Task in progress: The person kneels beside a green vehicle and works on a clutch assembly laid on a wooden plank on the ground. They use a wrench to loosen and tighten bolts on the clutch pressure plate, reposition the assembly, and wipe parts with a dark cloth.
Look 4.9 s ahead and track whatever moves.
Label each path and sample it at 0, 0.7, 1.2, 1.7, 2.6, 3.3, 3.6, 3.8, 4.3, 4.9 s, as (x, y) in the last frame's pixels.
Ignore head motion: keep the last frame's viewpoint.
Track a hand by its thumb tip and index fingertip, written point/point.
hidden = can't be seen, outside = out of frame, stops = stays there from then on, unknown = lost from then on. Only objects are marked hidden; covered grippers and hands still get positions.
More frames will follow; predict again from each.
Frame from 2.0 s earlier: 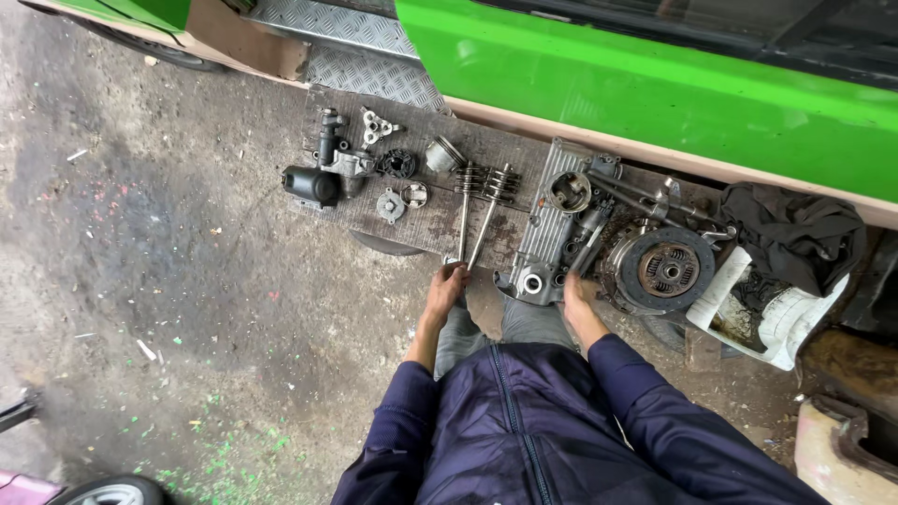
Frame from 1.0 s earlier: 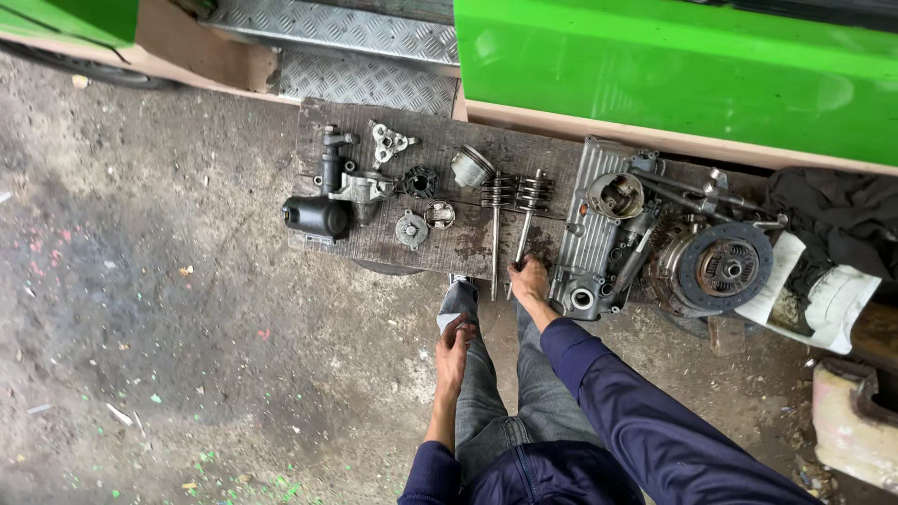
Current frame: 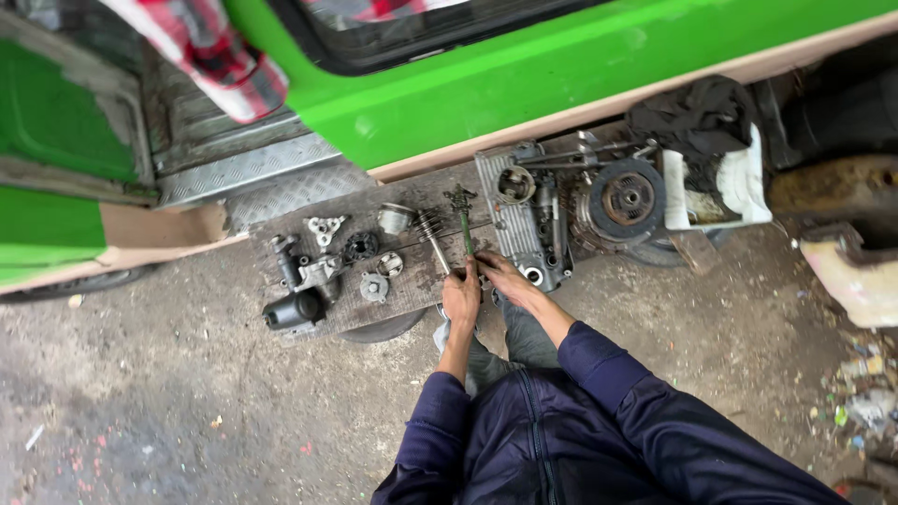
steel shaft with rocker arms: (466, 231) (611, 197) (632, 201) (626, 201) (601, 207) (606, 205) (607, 205) (611, 204) (606, 209) (595, 212)
small dark-handled brush: (556, 231) (556, 231) (556, 231) (556, 231) (556, 231) (556, 231) (548, 216) (554, 209) (663, 204) (634, 193)
left hand: (469, 257)/(472, 279) (605, 229)/(593, 233) (617, 241)/(608, 244) (608, 242)/(594, 240) (584, 245)/(570, 244) (592, 254)/(577, 248) (593, 259)/(576, 255) (592, 254)/(578, 250) (593, 247)/(575, 251) (575, 244)/(558, 248)
right hand: (471, 260)/(466, 252) (600, 221)/(592, 219) (611, 234)/(603, 240) (631, 217)/(621, 221) (620, 212)/(617, 212) (548, 246)/(524, 236) (539, 240)/(537, 234) (544, 228)/(546, 221) (669, 213)/(672, 191) (640, 207)/(635, 198)

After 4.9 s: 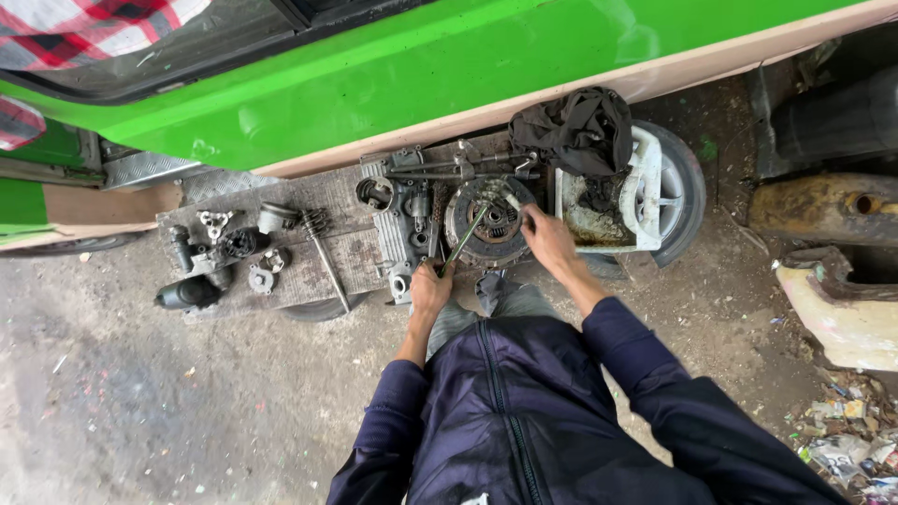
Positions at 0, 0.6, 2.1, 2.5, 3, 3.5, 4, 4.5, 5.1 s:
left hand: (453, 262)/(440, 263) (453, 265)/(441, 266) (455, 264)/(442, 266) (454, 265)/(443, 269) (455, 265)/(443, 268) (466, 271)/(454, 274) (473, 265)/(460, 276) (478, 260)/(463, 265) (480, 259)/(464, 264)
right hand: (524, 228)/(524, 217) (530, 224)/(526, 210) (523, 220)/(517, 201) (516, 219)/(513, 206) (525, 232)/(520, 214) (524, 225)/(516, 206) (525, 238)/(522, 222) (517, 248)/(516, 234) (522, 238)/(519, 225)

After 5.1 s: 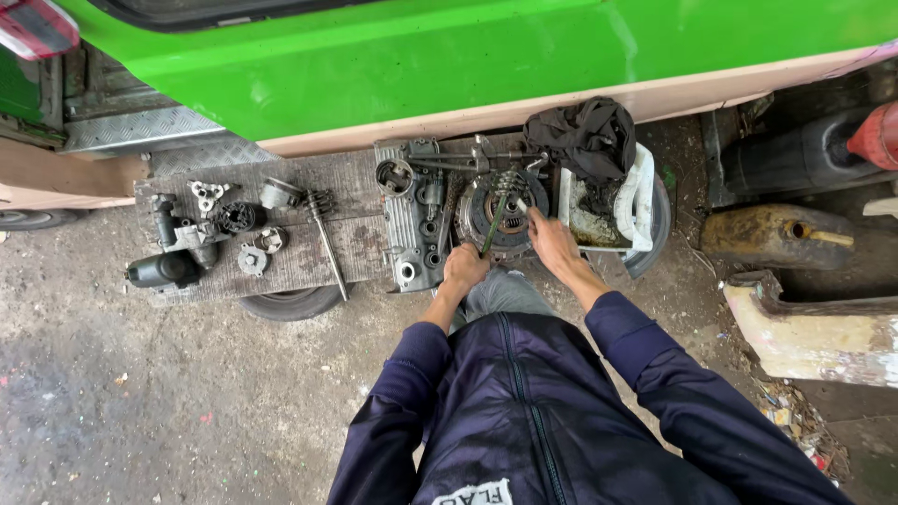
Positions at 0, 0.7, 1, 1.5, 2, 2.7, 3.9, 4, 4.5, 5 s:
small dark-handled brush: (526, 212) (529, 210) (529, 212) (531, 213) (533, 213) (532, 210) (524, 192) (528, 195) (532, 195) (533, 187)
left hand: (493, 251)/(474, 256) (490, 256)/(479, 266) (491, 256)/(480, 267) (491, 256)/(476, 264) (485, 261)/(469, 260) (484, 261)/(470, 269) (480, 259)/(467, 269) stops
right hand: (535, 232)/(532, 220) (534, 226)/(534, 215) (533, 229)/(533, 217) (535, 229)/(535, 216) (531, 224)/(532, 210) (532, 220)/(533, 208) (530, 207)/(528, 198) (530, 204)/(529, 196) (534, 202)/(531, 191) (537, 200)/(534, 190)

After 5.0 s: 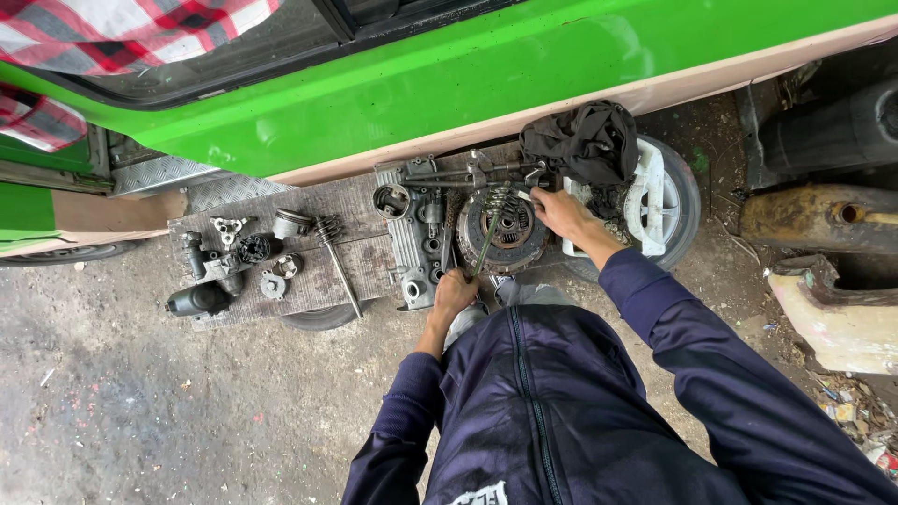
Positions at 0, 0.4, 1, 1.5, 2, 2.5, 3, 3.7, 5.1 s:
small dark-handled brush: (532, 198) (532, 198) (531, 198) (507, 187) (509, 195) (509, 200) (504, 216) (503, 202) (507, 203)
right hand: (536, 211)/(534, 200) (536, 211)/(532, 201) (533, 205)/(530, 193) (515, 197)/(505, 184) (513, 203)/(508, 196) (515, 205)/(509, 199) (509, 222)/(506, 221) (510, 201)/(524, 195) (515, 201)/(513, 204)

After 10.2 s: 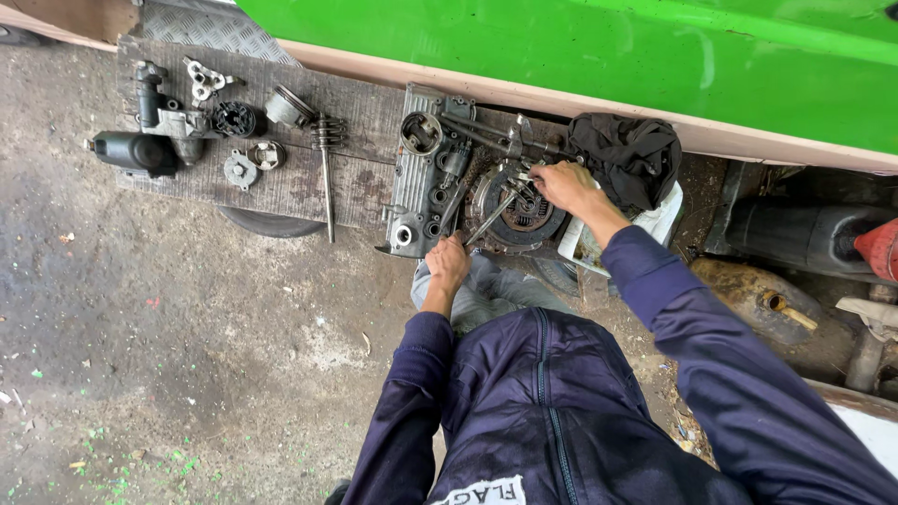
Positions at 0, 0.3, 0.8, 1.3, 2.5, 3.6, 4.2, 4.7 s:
small dark-handled brush: (532, 177) (544, 173) (539, 169) (539, 172) (547, 170) (534, 221) (540, 204) (552, 189)
right hand: (538, 183)/(532, 174) (553, 179)/(547, 173) (547, 173)/(542, 169) (541, 176)/(532, 170) (553, 180)/(548, 169) (536, 228)/(542, 210) (542, 213)/(538, 199) (553, 198)/(549, 191)

